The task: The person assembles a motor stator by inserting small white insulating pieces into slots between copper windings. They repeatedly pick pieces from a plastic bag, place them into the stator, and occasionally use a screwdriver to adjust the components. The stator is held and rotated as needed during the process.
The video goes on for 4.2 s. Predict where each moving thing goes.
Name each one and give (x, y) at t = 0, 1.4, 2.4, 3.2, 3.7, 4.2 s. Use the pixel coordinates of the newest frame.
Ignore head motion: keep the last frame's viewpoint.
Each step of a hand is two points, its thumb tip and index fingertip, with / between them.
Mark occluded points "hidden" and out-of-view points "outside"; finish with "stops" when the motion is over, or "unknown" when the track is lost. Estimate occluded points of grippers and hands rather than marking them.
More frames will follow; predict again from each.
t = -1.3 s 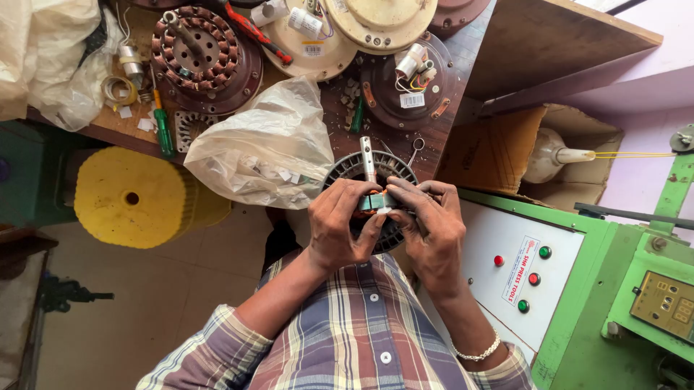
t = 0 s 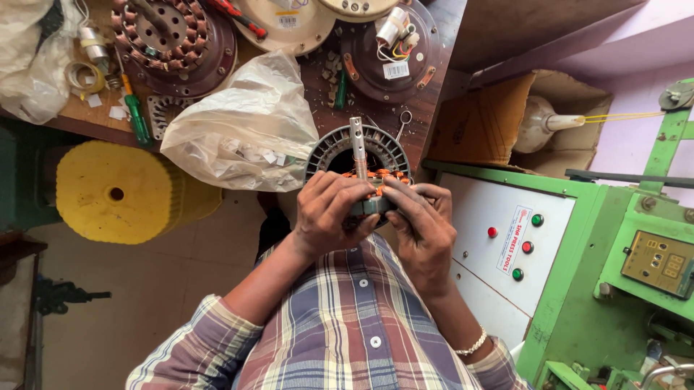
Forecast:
copper-wound stator with steel shaft: (367, 202) (362, 176) (361, 168) stops
left hand: (379, 211)/(368, 185) (369, 189)/(382, 155) (340, 190)/(369, 178) (249, 162)/(267, 146) (260, 142)/(254, 143) (249, 136)/(245, 127)
right hand: (383, 210)/(386, 188) (386, 184)/(389, 182) (370, 176)/(391, 174) (423, 213)/(412, 204) (405, 240)/(393, 227) (395, 242)/(383, 229)

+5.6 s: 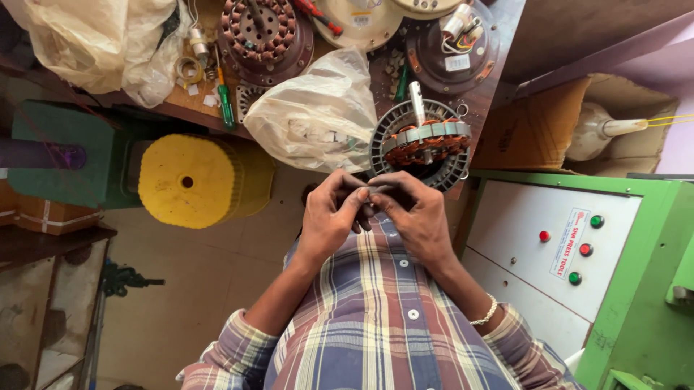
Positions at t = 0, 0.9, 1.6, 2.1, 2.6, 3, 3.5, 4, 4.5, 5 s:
small white insulating piece: (369, 195) (388, 192) (394, 194) (378, 213) (376, 222) (380, 215) (420, 196) (494, 88) (460, 74) (499, 122)
left hand: (363, 191)/(365, 192) (383, 192)/(380, 194) (386, 203)/(387, 189) (374, 219)/(375, 209) (372, 225)/(371, 220) (373, 219)/(373, 211) (389, 188)/(386, 177) (415, 143)/(426, 116) (411, 141)/(416, 120) (417, 160)/(421, 103)
right hand: (371, 197)/(372, 184) (396, 196)/(396, 184) (393, 198)/(399, 187) (382, 217)/(384, 208) (379, 227)/(385, 218) (387, 216)/(382, 210) (423, 195)/(426, 189) (497, 90)/(509, 85) (465, 75)/(470, 72) (502, 125)/(512, 113)

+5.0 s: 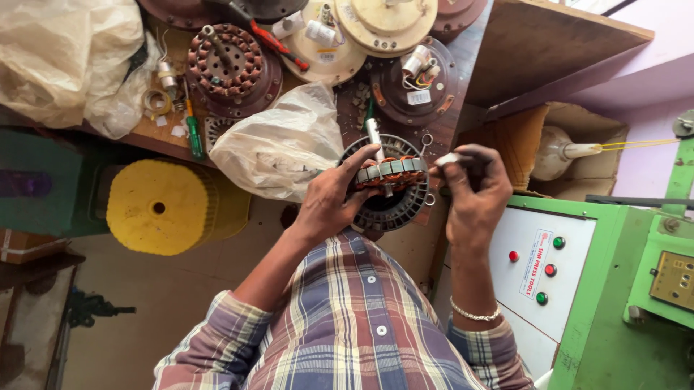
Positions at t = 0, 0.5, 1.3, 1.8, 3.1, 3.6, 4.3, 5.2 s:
small white insulating piece: (447, 159) (418, 181) (404, 183) (400, 186) (404, 183) (391, 186) (396, 185) (393, 180)
left hand: (375, 193)/(374, 141) (386, 190)/(401, 135) (394, 191)/(398, 155) (391, 193)/(405, 161) (394, 190)/(404, 164) (390, 195)/(393, 166) (389, 197)/(380, 150) (391, 180)/(378, 162)
right hand: (449, 163)/(458, 151) (421, 182)/(428, 178) (409, 184)/(417, 183) (403, 187)/(410, 184) (405, 195)/(408, 183) (402, 195)/(396, 182) (393, 194)/(399, 158) (393, 181)/(397, 152)

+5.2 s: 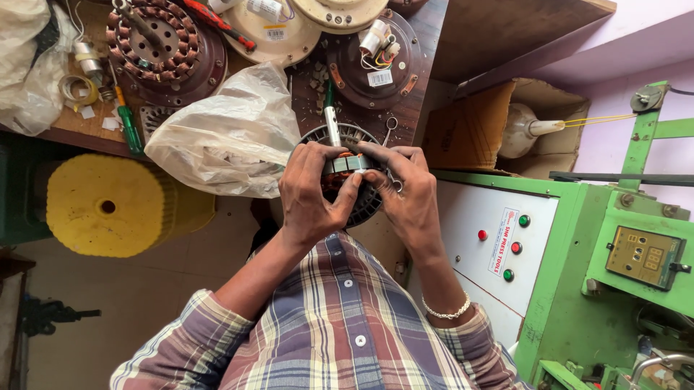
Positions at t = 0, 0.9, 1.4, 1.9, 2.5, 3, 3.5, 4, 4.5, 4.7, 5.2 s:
translucent plastic bag of insulating pieces: (229, 136) (229, 136) (229, 136) (229, 136) (229, 136) (229, 136) (233, 137) (231, 132) (241, 128) (245, 128) (238, 132)
left hand: (356, 173)/(340, 154) (355, 181)/(355, 144) (359, 185)/(361, 144) (362, 187)/(361, 150) (352, 185)/(347, 157) (338, 186)/(326, 139) (221, 171)/(216, 164) (246, 161)/(257, 142) (245, 138)/(238, 140) (242, 135)/(243, 139) (236, 140)/(242, 146)
right hand: (359, 174)/(362, 140) (353, 200)/(370, 167) (378, 190)/(369, 173) (366, 180)/(373, 172) (353, 174)/(373, 173) (360, 170)/(371, 161) (424, 195)/(418, 190) (391, 234)/(380, 226) (389, 236)/(378, 229) (387, 232)/(379, 226) (387, 223)/(380, 222)

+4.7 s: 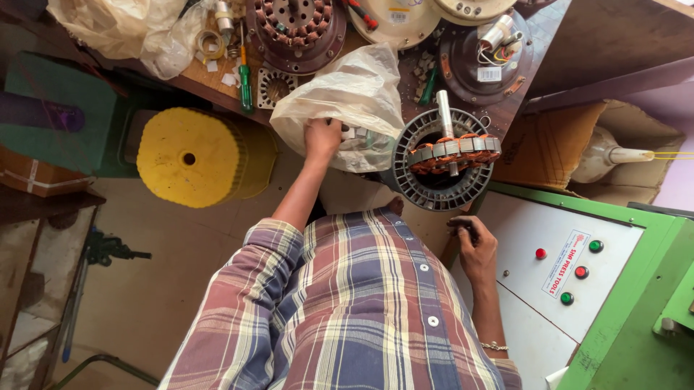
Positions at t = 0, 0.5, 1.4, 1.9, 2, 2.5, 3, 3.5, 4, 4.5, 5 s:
small white insulating piece: hidden hidden (403, 199) (422, 204) (425, 205) (418, 206) (428, 193) (442, 192) (433, 207) (431, 203) (429, 194)
left hand: (341, 113)/(337, 117) (338, 115)/(338, 122) (393, 198)/(394, 195) (419, 207)/(421, 198) (417, 209)/(421, 202) (411, 205)/(412, 204) (430, 197)/(430, 188) (433, 198)/(436, 185) (423, 210)/(426, 207) (425, 201)/(426, 197) (425, 194)/(426, 189)
right hand: (462, 227)/(454, 220) (466, 216)/(455, 216) (433, 219)/(432, 197) (427, 212)/(432, 201) (427, 214)/(434, 205) (426, 211)/(429, 197) (443, 193)/(444, 187) (444, 197)/(449, 186) (434, 217)/(443, 209) (434, 209)/(431, 197) (431, 195)/(434, 187)

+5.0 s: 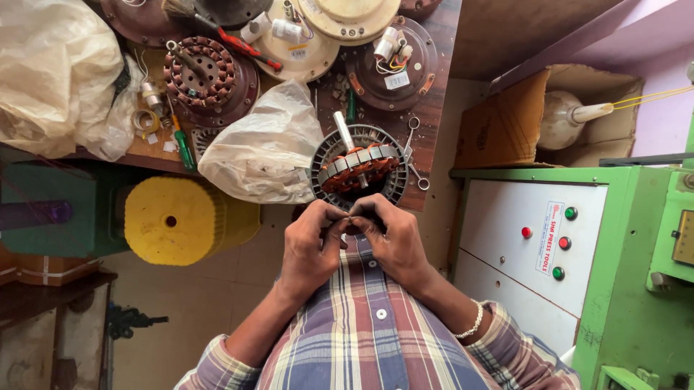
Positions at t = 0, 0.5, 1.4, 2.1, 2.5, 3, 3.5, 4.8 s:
small white insulating piece: (349, 220) (363, 238) (379, 159) (374, 162) (374, 171) (374, 169) (371, 171) (363, 164)
left hand: (345, 221)/(342, 217) (362, 253)/(360, 230) (361, 178)/(359, 124) (370, 178)/(368, 134) (364, 182)/(365, 152) (367, 179)/(371, 148) (370, 179)/(369, 147) (360, 167)/(345, 150)
right hand: (352, 221)/(355, 212) (371, 233)/(373, 229) (386, 159)/(388, 156) (381, 167)/(384, 156) (379, 178)/(382, 163) (382, 181)/(383, 167) (382, 176)/(374, 164) (366, 168)/(364, 137)

